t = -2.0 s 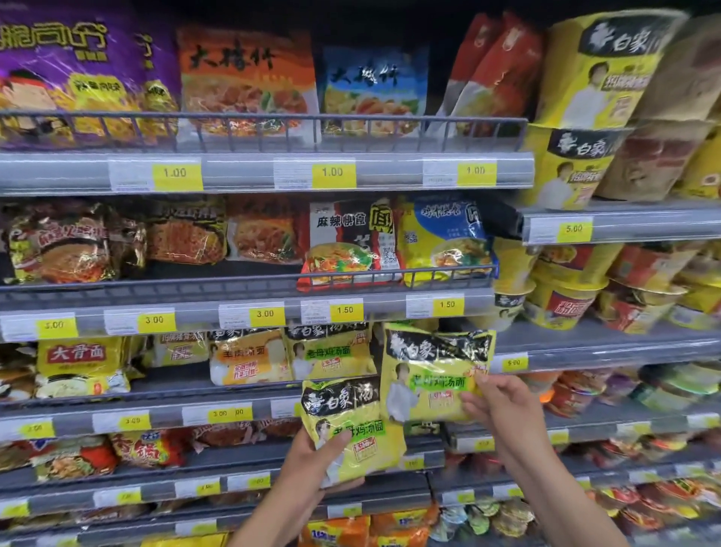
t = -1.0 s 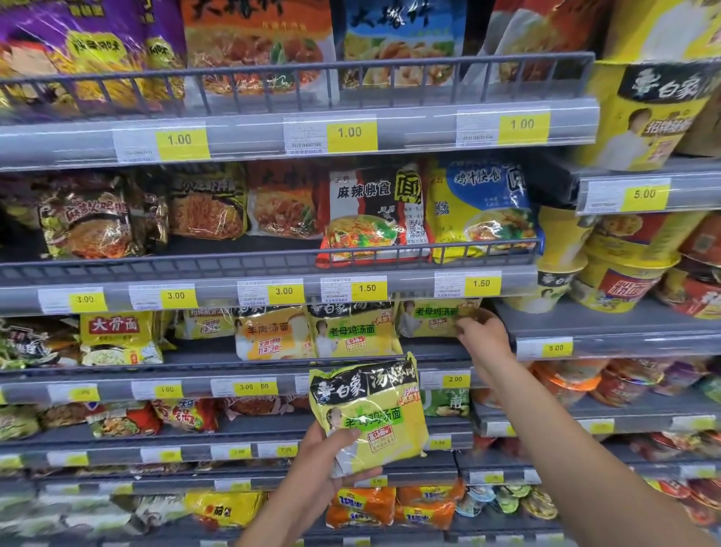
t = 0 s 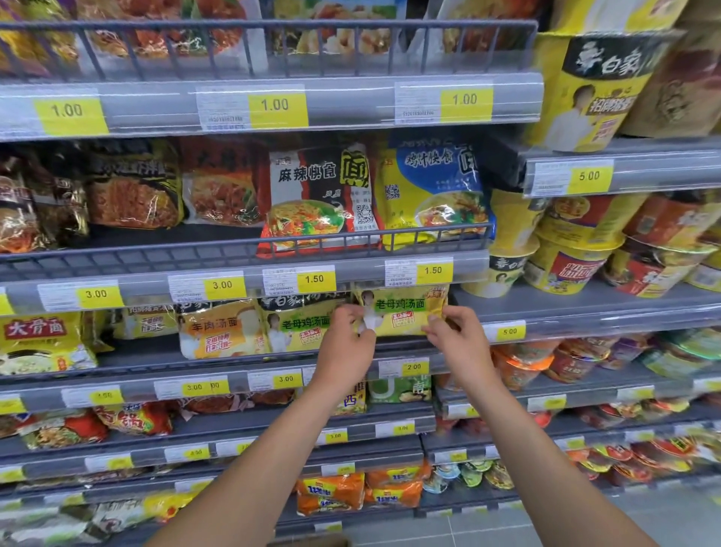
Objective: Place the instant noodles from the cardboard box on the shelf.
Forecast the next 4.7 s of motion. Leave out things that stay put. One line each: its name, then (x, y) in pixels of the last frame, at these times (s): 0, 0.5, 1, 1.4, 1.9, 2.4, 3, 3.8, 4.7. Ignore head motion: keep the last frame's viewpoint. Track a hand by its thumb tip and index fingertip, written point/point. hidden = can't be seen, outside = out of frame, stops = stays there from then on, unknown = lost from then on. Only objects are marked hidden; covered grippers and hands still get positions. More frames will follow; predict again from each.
left hand: (366, 326)/(362, 309) (373, 359)/(374, 328) (317, 398)/(318, 368) (222, 491)/(226, 456) outside outside outside outside outside
right hand: (428, 313)/(437, 308) (417, 334)/(425, 314) (374, 386)/(380, 365) (307, 456)/(314, 434) outside outside outside outside outside

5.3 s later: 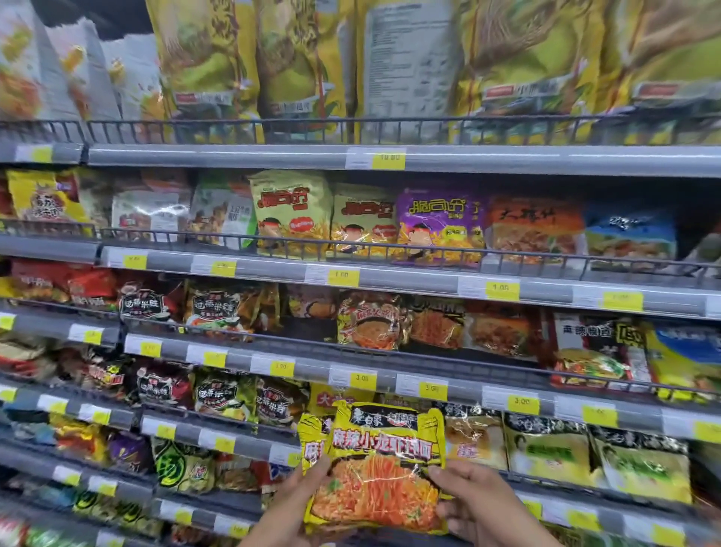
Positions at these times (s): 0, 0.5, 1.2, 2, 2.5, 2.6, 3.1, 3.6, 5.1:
yellow spicy crayfish noodle packet: (381, 466) (474, 368) (445, 329) hidden hidden hidden hidden hidden hidden
yellow spicy crayfish noodle packet: (313, 457) (389, 478) (398, 419) (450, 332) (437, 332) stops
left hand: (320, 443)/(307, 453) (390, 472)/(353, 459) (390, 432)/(358, 401) (406, 332)/(399, 309) (386, 355)/(381, 347) (385, 353)/(379, 344) (390, 377)/(383, 346) (393, 546)/(388, 503) outside
right hand: (420, 488)/(426, 492) (523, 383)/(522, 384) (462, 328)/(473, 335) (479, 334)/(488, 336) (446, 337)/(473, 355) (438, 337)/(464, 353) (457, 354)/(485, 335) (469, 520)/(475, 488) outside

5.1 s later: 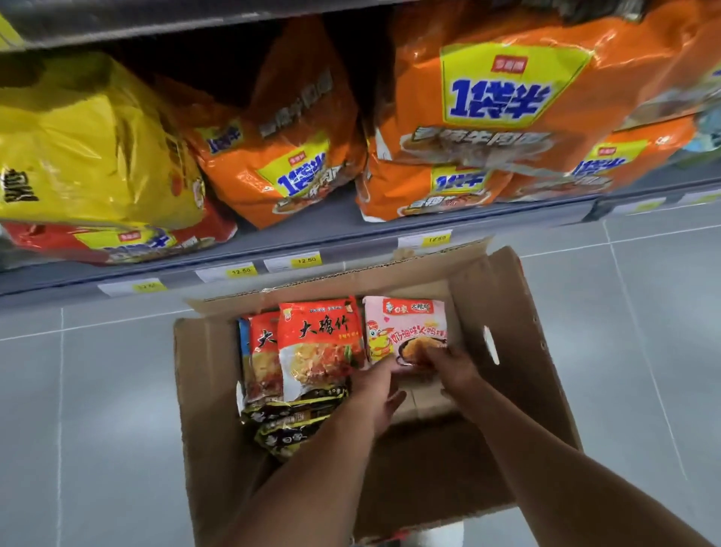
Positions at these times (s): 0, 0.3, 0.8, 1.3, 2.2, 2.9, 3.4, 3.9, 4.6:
pink creamy chicken noodle packet: (406, 332) (415, 338) (458, 384) hidden hidden hidden hidden hidden hidden
left hand: (401, 352)/(393, 363) (396, 359)/(395, 359) (422, 378)/(465, 421) unknown
right hand: (427, 348)/(428, 354) (431, 359)/(430, 356) (490, 423)/(478, 419) unknown

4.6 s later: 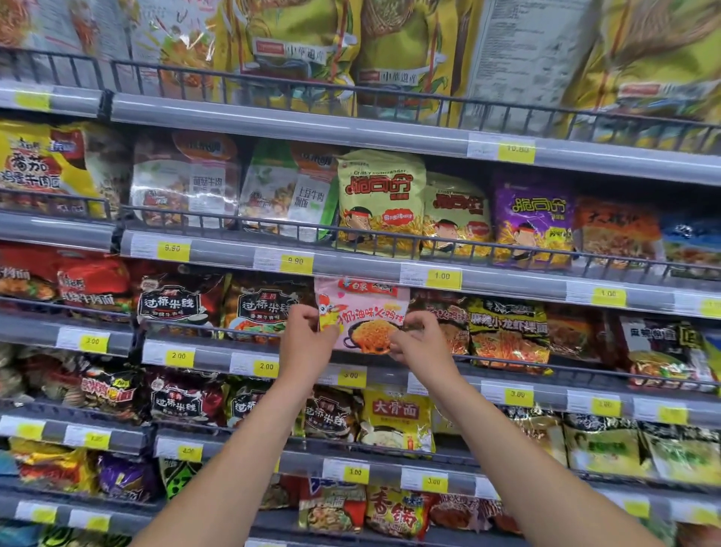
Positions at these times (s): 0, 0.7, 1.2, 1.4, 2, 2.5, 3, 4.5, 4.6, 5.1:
left hand: (337, 321)/(320, 315) (339, 340)/(323, 308) (370, 381)/(357, 342) (388, 441)/(385, 403) outside outside outside outside outside outside
right hand: (391, 333)/(402, 320) (379, 339)/(384, 325) (399, 378)/(398, 362) (422, 433)/(418, 420) outside outside outside outside outside outside

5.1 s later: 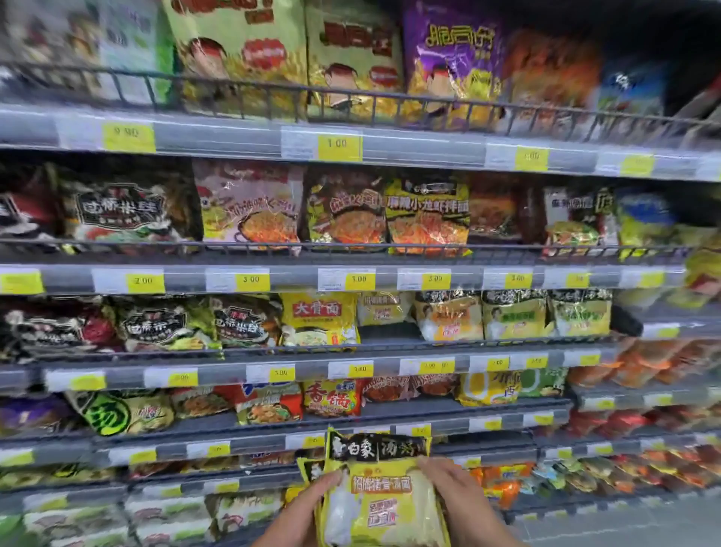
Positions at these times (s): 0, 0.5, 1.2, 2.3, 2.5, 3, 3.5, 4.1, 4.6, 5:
yellow and black pork bone noodle packet: (381, 491) (380, 441) (416, 327) (400, 305) hidden hidden hidden hidden hidden hidden
yellow and black pork bone noodle packet: (313, 479) (324, 482) (338, 462) (383, 365) (383, 329) (386, 321) (385, 320) (388, 314) stops
left hand: (366, 469)/(353, 473) (324, 424)/(327, 437) (328, 450)/(289, 448) (376, 378)/(365, 351) (372, 337)/(339, 316) (374, 319)/(363, 315) (374, 322)/(359, 323) (365, 366)/(353, 336) (351, 479)/(345, 449) outside/(352, 541)
right hand: (414, 460)/(410, 476) (422, 433)/(425, 432) (452, 322)/(452, 321) (431, 377)/(437, 345) (432, 351)/(436, 339) (418, 343)/(414, 317) (414, 349)/(410, 328) (421, 366)/(421, 339) (422, 461)/(429, 430) (436, 542)/(438, 518)

